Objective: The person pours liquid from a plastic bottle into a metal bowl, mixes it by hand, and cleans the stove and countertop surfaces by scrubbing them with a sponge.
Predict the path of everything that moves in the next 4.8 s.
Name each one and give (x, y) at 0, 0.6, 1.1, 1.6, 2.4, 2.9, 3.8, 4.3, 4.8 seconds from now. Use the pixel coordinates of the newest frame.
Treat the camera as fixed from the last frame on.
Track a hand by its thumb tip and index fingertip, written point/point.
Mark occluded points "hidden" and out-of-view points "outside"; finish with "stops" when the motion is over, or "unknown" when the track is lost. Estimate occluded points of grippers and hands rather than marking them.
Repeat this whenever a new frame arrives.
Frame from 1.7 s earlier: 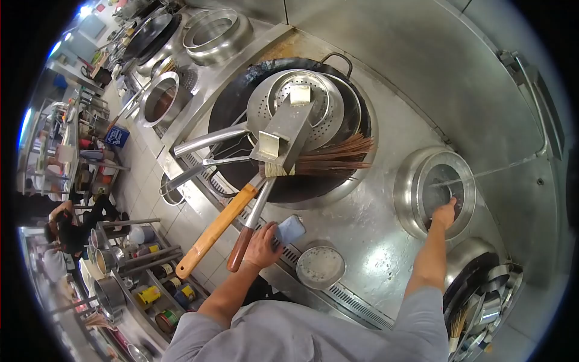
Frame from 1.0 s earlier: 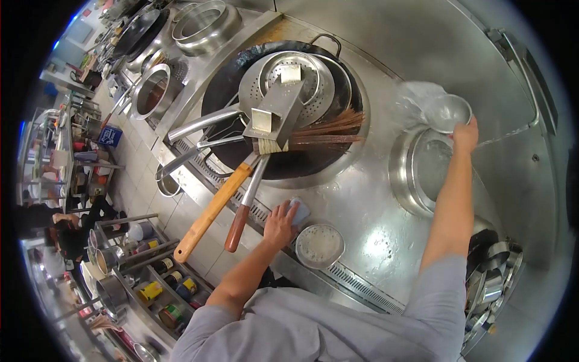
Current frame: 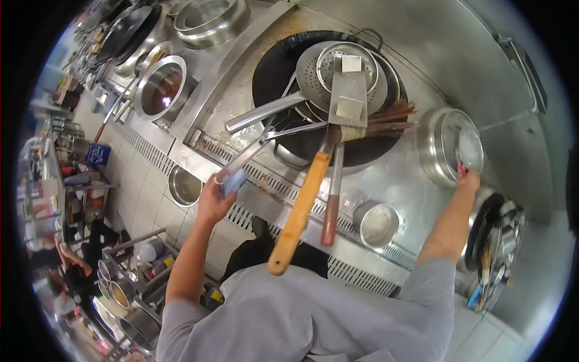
blue sponge: (233, 182) (193, 167) (198, 144) (187, 138) (206, 76) (209, 74) stops
shallow metal bowl: (470, 149) (407, 176) (429, 148) (461, 148) (448, 132) stops
dark brown bamboo wok brush: (378, 123) (378, 123) (378, 123) (378, 123) (378, 123) (390, 109) (312, 14) (277, 33) (276, 35)
left hand: (228, 194)/(221, 171) (190, 178)/(186, 155) (196, 156)/(194, 135) (185, 148)/(185, 129) (205, 86)/(202, 69) (207, 86)/(206, 67) stops
right hand: (464, 169)/(463, 165) (405, 191)/(408, 188) (436, 158)/(448, 155) (460, 147)/(471, 151) (320, 118)/(363, 124) (329, 133)/(355, 123) (295, 11)/(309, 9) (266, 26)/(274, 21) (269, 40)/(269, 32)

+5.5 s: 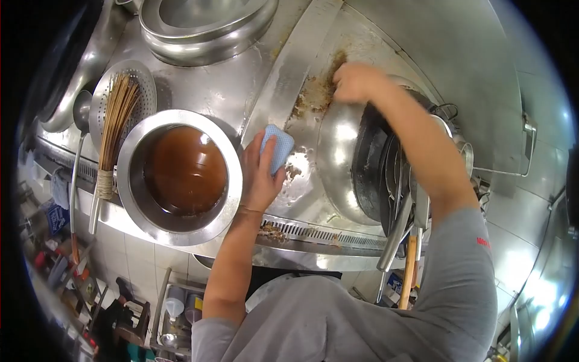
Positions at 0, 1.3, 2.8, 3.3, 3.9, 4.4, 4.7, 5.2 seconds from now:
blue sponge: (278, 148) (278, 147) (286, 163) (445, 235) (410, 236) (415, 238) (474, 217) (343, 61)
dark brown bamboo wok brush: (339, 65) (348, 63) (450, 178) (442, 193) (453, 185) stops
left hand: (276, 166)/(271, 136) (275, 164)/(270, 135) (289, 176)/(277, 153) (441, 245)/(450, 226) (457, 261)/(469, 246) (321, 265)/(312, 248) (264, 243)/(260, 225) (253, 217)/(253, 193)
right hand: (343, 96)/(345, 89) (351, 89)/(356, 83) (455, 232)/(462, 210) (448, 233)/(453, 215) (406, 239)/(414, 230) (413, 241)/(422, 231) (466, 222)/(482, 208) (326, 69)/(333, 63)

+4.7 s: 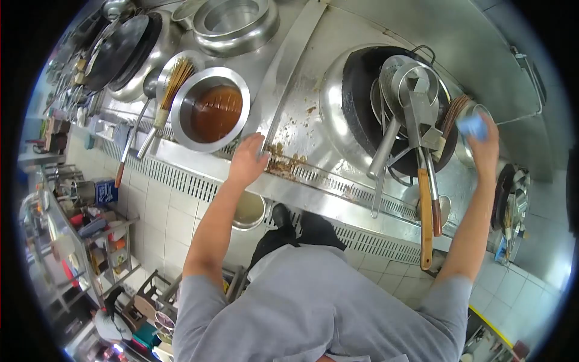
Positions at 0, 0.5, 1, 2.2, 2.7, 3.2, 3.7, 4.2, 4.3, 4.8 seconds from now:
blue sponge: (472, 126) (331, 42) (335, 21) (286, 27) (292, 22) (373, 45) (341, 73) (294, 118) (298, 111) (306, 138)
left hand: (263, 155)/(260, 136) (260, 140)/(260, 121) (260, 144)/(260, 126) (258, 145)/(259, 126) (258, 146)/(258, 125) (258, 145)/(259, 127) (258, 141)/(257, 123) (257, 141)/(255, 124) (257, 141)/(255, 124) (259, 145)/(257, 130)
right hand: (466, 134)/(476, 113) (320, 49)/(326, 46) (334, 28)/(340, 30) (292, 31)/(285, 25) (296, 24)/(293, 18) (364, 34)/(369, 34) (306, 66)/(309, 67) (297, 116)/(296, 112) (298, 119)/(295, 113) (301, 151)/(299, 142)

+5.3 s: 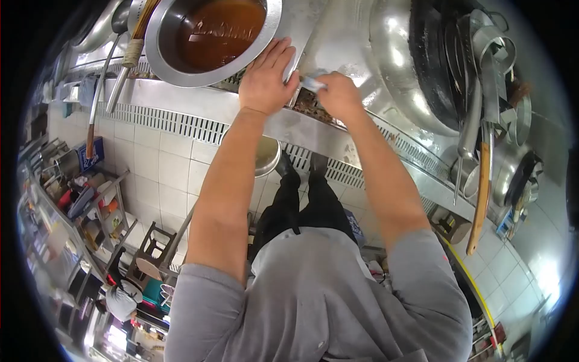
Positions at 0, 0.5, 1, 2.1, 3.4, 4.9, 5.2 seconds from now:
blue sponge: (312, 84) (328, 108) (350, 104) (359, 115) hidden hidden hidden
small metal pot of soapy water: (465, 176) (465, 176) (465, 176) (465, 176) (466, 176) (483, 153) (483, 153)
left hand: (292, 70)/(290, 49) (294, 70)/(294, 47) (296, 69)/(296, 46) (301, 71)/(303, 49) (465, 182)/(463, 182) (469, 193)/(466, 187) (469, 192)/(466, 186)
right hand: (319, 90)/(312, 80) (334, 112)/(323, 109) (361, 113)/(352, 103) (366, 123)/(368, 112) (459, 171)/(463, 163) (494, 211)/(496, 211) (492, 212)/(494, 211)

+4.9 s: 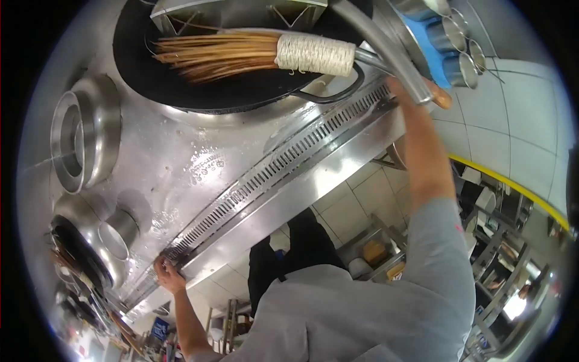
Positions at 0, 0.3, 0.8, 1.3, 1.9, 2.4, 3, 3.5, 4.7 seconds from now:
blue sponge: hidden hidden (237, 117) (173, 129) (152, 6) (114, 54) (129, 178) (104, 228) hidden
dark steel wool scourer: (170, 258) (173, 256) (161, 265) (160, 270) (154, 261) (153, 260) (150, 286) (147, 304) hidden
left hand: (164, 262)/(161, 258) (163, 260)/(160, 257) (160, 264)/(157, 262) (160, 270)/(155, 268) (155, 262)/(151, 258) (154, 259)/(151, 255) (152, 287)/(144, 283) (147, 303)/(140, 302) (132, 290)/(126, 287)
right hand: (383, 67)/(387, 58) (379, 75)/(383, 65) (238, 128)/(235, 118) (182, 149)/(175, 141) (135, 29)/(143, 17) (113, 58)/(117, 55) (131, 182)/(123, 176) (112, 238)/(109, 233) unknown

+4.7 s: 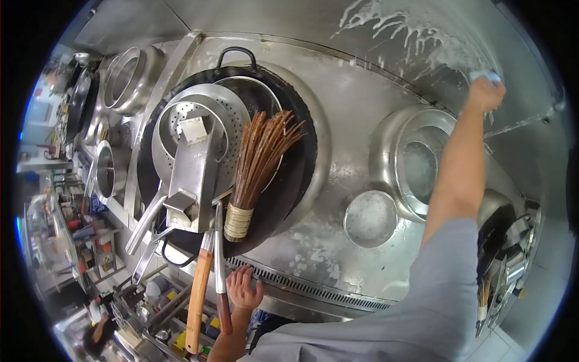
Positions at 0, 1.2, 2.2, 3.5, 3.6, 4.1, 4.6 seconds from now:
blue sponge: (490, 79) outside (390, 73) (372, 204) (373, 213) (325, 136) (340, 132)
left hand: (257, 281)/(249, 268) (253, 283)/(248, 270) (252, 283)/(248, 270) (255, 288)/(251, 281) (249, 289)/(245, 282) (228, 275)/(224, 266) (228, 272)/(225, 262)
right hand: (467, 68)/(471, 70) outside (382, 63)/(391, 68) (363, 218)/(366, 203) (367, 223)/(373, 206) (313, 137)/(323, 119) (327, 139)/(332, 135)

